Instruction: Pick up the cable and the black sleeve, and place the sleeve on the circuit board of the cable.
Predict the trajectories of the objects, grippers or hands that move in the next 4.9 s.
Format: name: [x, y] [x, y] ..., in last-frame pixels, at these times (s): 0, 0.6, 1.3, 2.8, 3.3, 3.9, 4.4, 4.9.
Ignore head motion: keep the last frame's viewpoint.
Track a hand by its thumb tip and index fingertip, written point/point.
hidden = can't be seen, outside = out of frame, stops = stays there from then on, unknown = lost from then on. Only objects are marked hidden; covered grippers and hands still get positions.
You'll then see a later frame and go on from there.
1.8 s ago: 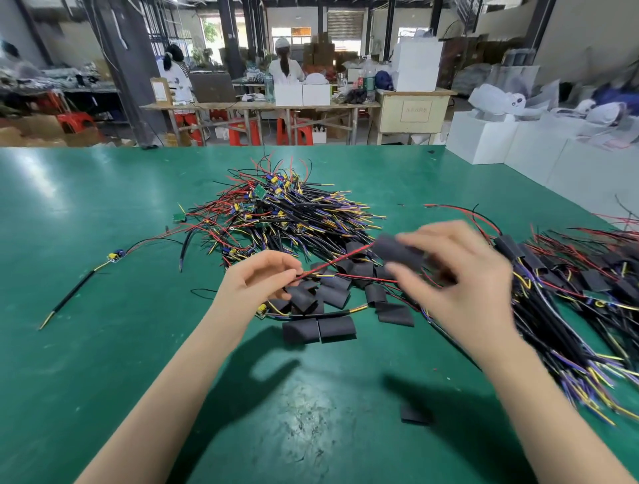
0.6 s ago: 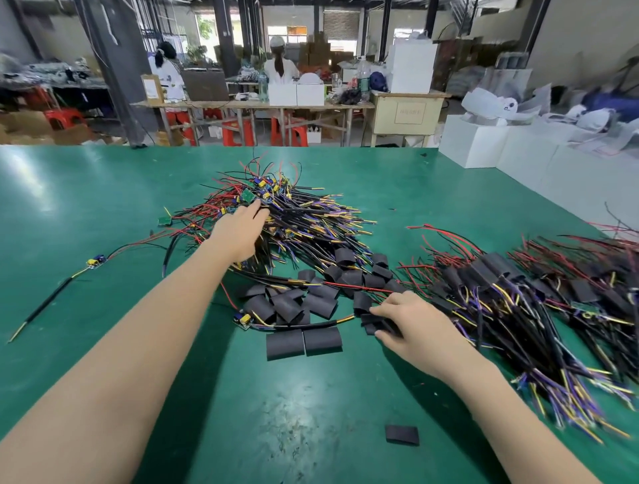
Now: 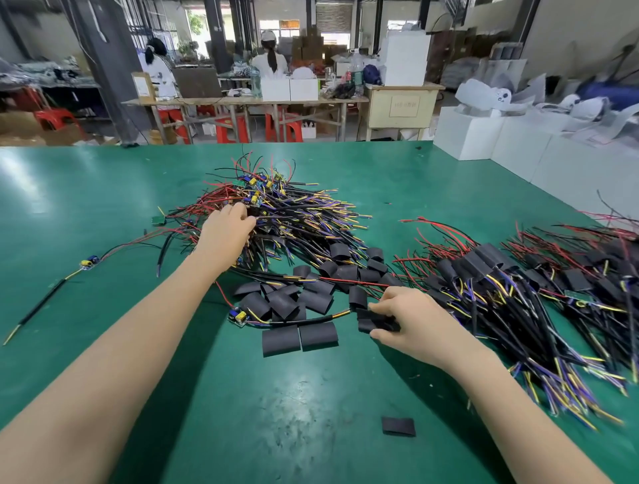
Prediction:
cable with circuit board: hidden [184, 155] [236, 289] [285, 337] [302, 319] [307, 324] [316, 317] [474, 212]
black sleeve: [318, 335] [318, 335] [315, 334] [348, 311] [335, 315] [329, 324] [322, 316] [486, 226]
left hand: [241, 229]/[244, 222] [177, 160]/[187, 150] [253, 282]/[266, 282] [283, 363]/[287, 321] [284, 329]/[292, 323] [297, 327]/[299, 318] [296, 320]/[297, 305] [245, 283]/[252, 273]
right hand: [368, 325]/[369, 312] [366, 320]/[368, 308] [321, 344]/[315, 326] [355, 322]/[347, 305] [337, 326]/[331, 305] [325, 338]/[321, 314] [322, 331]/[315, 306] [482, 231]/[496, 216]

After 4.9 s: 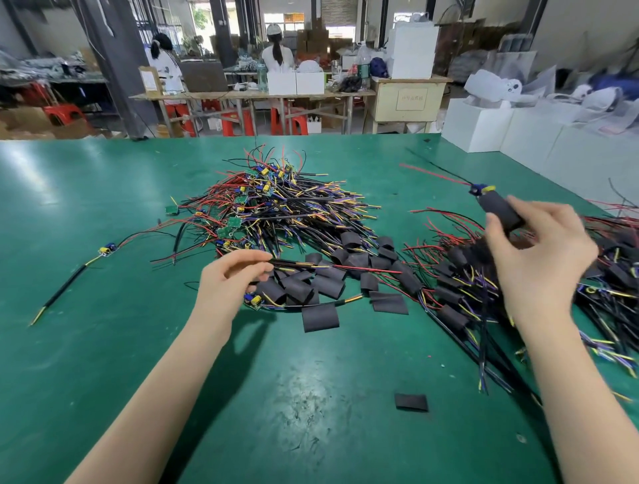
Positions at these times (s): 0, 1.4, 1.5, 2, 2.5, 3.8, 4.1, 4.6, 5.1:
cable with circuit board: [489, 197] [323, 276] [324, 278] [364, 273] [446, 283] hidden hidden hidden hidden
black sleeve: [500, 211] [354, 286] [352, 285] [369, 275] [448, 285] hidden hidden hidden hidden
cable with circuit board: hidden hidden hidden hidden hidden [234, 230] [243, 228] [250, 253] [272, 283]
black sleeve: [321, 317] [321, 317] [321, 317] [321, 317] [321, 317] [343, 326] [351, 320] [367, 288] [361, 282]
left hand: [261, 267]/[269, 257] [313, 271]/[318, 279] [314, 273]/[321, 280] [326, 287]/[335, 275] [291, 281]/[303, 278] [245, 242]/[252, 239] [250, 231]/[257, 224] [273, 247]/[291, 239] [295, 281]/[316, 275]
right hand: [497, 215]/[511, 200] [353, 296]/[352, 272] [351, 296]/[351, 270] [366, 281]/[364, 259] [442, 291]/[445, 287] [343, 337]/[338, 309] [354, 329]/[347, 308] [373, 303]/[364, 281] [369, 298]/[357, 274]

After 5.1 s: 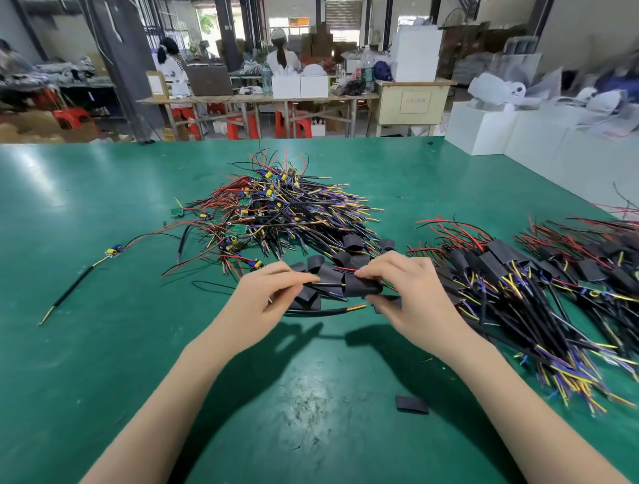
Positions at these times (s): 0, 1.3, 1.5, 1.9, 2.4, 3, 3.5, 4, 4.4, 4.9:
cable with circuit board: [275, 284] [284, 302] [297, 284] [314, 296] [315, 300] [325, 304] [331, 302] [339, 307] [336, 285] [460, 276]
black sleeve: [361, 284] [352, 315] [350, 301] [345, 299] [343, 302] [342, 306] [339, 303] [343, 308] [340, 287] [459, 276]
left hand: [297, 283]/[318, 277] [280, 309]/[287, 296] [289, 294]/[294, 277] [308, 304]/[312, 296] [307, 307]/[315, 298] [315, 312]/[318, 290] [313, 311]/[316, 294] [317, 316]/[320, 299] [316, 295]/[319, 271] [298, 286]/[304, 270]
right hand: [370, 300]/[359, 276] [355, 326]/[345, 303] [356, 318]/[347, 291] [353, 309]/[342, 286] [350, 317]/[338, 291] [348, 319]/[338, 295] [344, 314]/[334, 289] [338, 323]/[330, 291] [352, 302]/[346, 278] [448, 288]/[457, 277]

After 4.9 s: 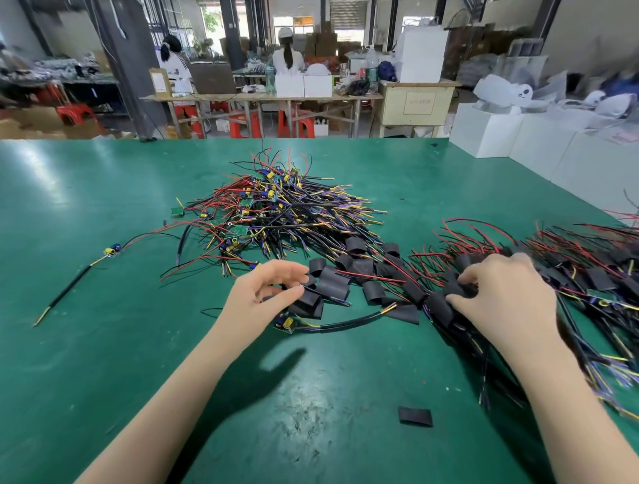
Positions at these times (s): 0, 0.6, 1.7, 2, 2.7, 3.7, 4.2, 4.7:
cable with circuit board: hidden hidden [238, 229] [225, 204] [243, 277] [235, 284] [245, 303] [300, 326]
black sleeve: [373, 291] [371, 293] [378, 298] [377, 300] [378, 292] [367, 292] [366, 315] [344, 318]
left hand: [299, 290]/[306, 275] [253, 267]/[261, 254] [248, 231]/[245, 231] [231, 196]/[233, 206] [260, 264]/[261, 279] [254, 270]/[255, 285] [270, 288]/[265, 307] [325, 311]/[320, 327]
right hand: [454, 295]/[463, 284] [374, 295]/[373, 282] [370, 305]/[370, 297] [375, 302]/[373, 298] [370, 297]/[373, 287] [367, 301]/[366, 283] [362, 323]/[361, 312] [340, 324]/[336, 308]

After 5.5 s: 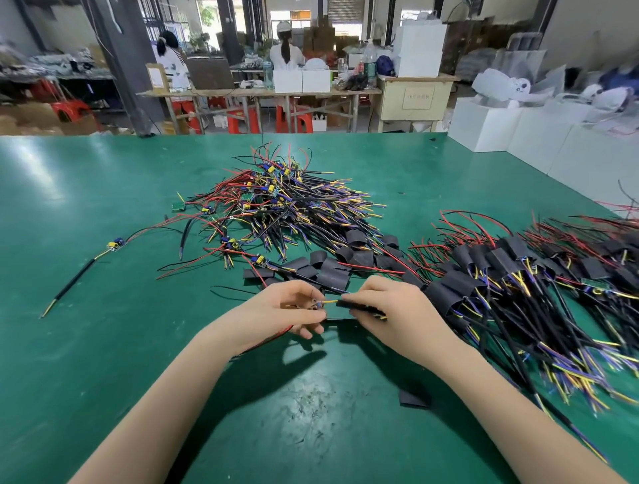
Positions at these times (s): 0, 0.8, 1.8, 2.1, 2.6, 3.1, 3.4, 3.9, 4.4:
cable with circuit board: [316, 305] [323, 302] [318, 305] [323, 301] [326, 301] [325, 301] [329, 295] [330, 290] [330, 298]
black sleeve: [357, 305] [348, 304] [344, 305] [348, 304] [350, 304] [346, 301] [350, 293] [348, 290] [345, 297]
left hand: [321, 314]/[323, 305] [323, 317]/[327, 291] [329, 318]/[330, 304] [331, 308]/[324, 298] [329, 311]/[330, 291] [329, 310]/[329, 294] [330, 304]/[328, 291] [328, 297]/[330, 289] [328, 303]/[333, 291]
right hand: [354, 311]/[343, 300] [345, 318]/[343, 293] [349, 316]/[342, 296] [349, 322]/[342, 295] [351, 322]/[346, 295] [350, 314]/[346, 291] [348, 298]/[343, 286] [353, 286]/[350, 288] [344, 299]/[335, 290]

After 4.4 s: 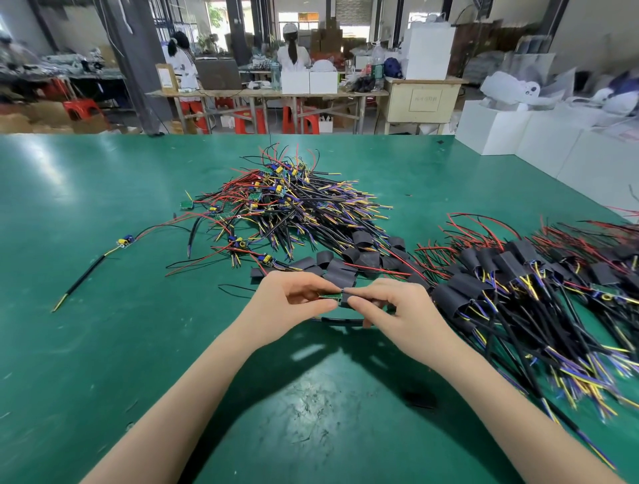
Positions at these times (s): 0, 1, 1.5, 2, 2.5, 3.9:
cable with circuit board: [336, 298] [328, 306] [326, 296] [323, 297] [328, 297] [341, 289]
left hand: [335, 304]/[340, 291] [333, 292]/[330, 314] [335, 282]/[333, 300] [329, 283]/[328, 288] [329, 284]/[328, 289] [332, 299]/[332, 290]
right hand: [351, 299]/[342, 291] [348, 321]/[346, 299] [348, 310]/[344, 285] [350, 300]/[346, 280] [345, 305]/[338, 282] [376, 292]/[362, 281]

